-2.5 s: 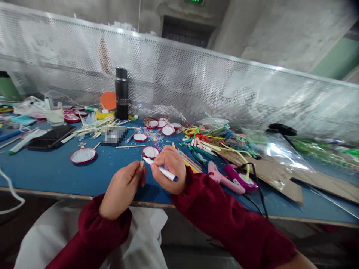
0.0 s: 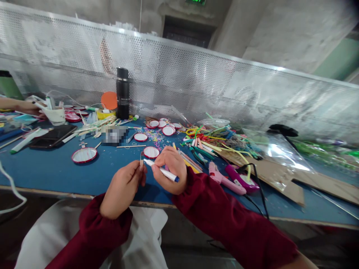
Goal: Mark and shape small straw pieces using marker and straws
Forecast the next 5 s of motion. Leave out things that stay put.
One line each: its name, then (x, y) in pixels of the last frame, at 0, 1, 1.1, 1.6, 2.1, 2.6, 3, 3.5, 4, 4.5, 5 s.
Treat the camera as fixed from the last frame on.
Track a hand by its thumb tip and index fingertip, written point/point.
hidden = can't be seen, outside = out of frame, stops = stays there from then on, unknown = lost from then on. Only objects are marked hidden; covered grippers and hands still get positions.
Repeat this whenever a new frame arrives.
white marker with blue end: (162, 170) (161, 170) (162, 168) (161, 169) (160, 169) (165, 160) (169, 166) (170, 177) (162, 176) (184, 166) (185, 170)
left hand: (144, 164)/(143, 179) (144, 164)/(143, 179) (144, 165)/(143, 180) (144, 165)/(143, 180) (144, 165)/(143, 180) (143, 162)/(146, 172) (144, 162)/(147, 169) (146, 164)/(148, 169) (144, 165)/(146, 176) (142, 164)/(144, 169) (147, 164)/(147, 171)
right hand: (154, 166)/(159, 170) (154, 166)/(158, 170) (154, 166)/(158, 169) (153, 166)/(158, 169) (153, 166)/(158, 169) (157, 161)/(155, 157) (159, 161)/(162, 162) (161, 168)/(161, 169) (154, 168)/(155, 168) (177, 159)/(174, 160) (177, 163)/(174, 164)

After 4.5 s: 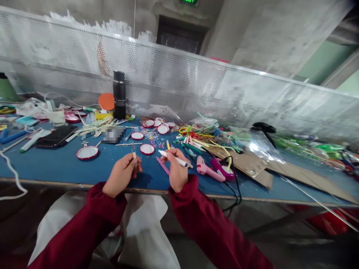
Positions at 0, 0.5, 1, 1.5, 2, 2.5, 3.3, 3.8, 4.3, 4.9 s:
white marker with blue end: (174, 158) (174, 162) (160, 165) (160, 173) (155, 172) stops
small pale straw piece: (134, 153) (137, 155) (143, 160) stops
left hand: (139, 158)/(141, 162) (143, 158)/(143, 164) (149, 163)/(144, 171) (148, 163)/(144, 174) (146, 164)/(141, 175) stops
right hand: (168, 153)/(166, 154) (167, 156)/(166, 157) (155, 158)/(154, 164) (153, 165)/(152, 166) (149, 166)/(148, 167) stops

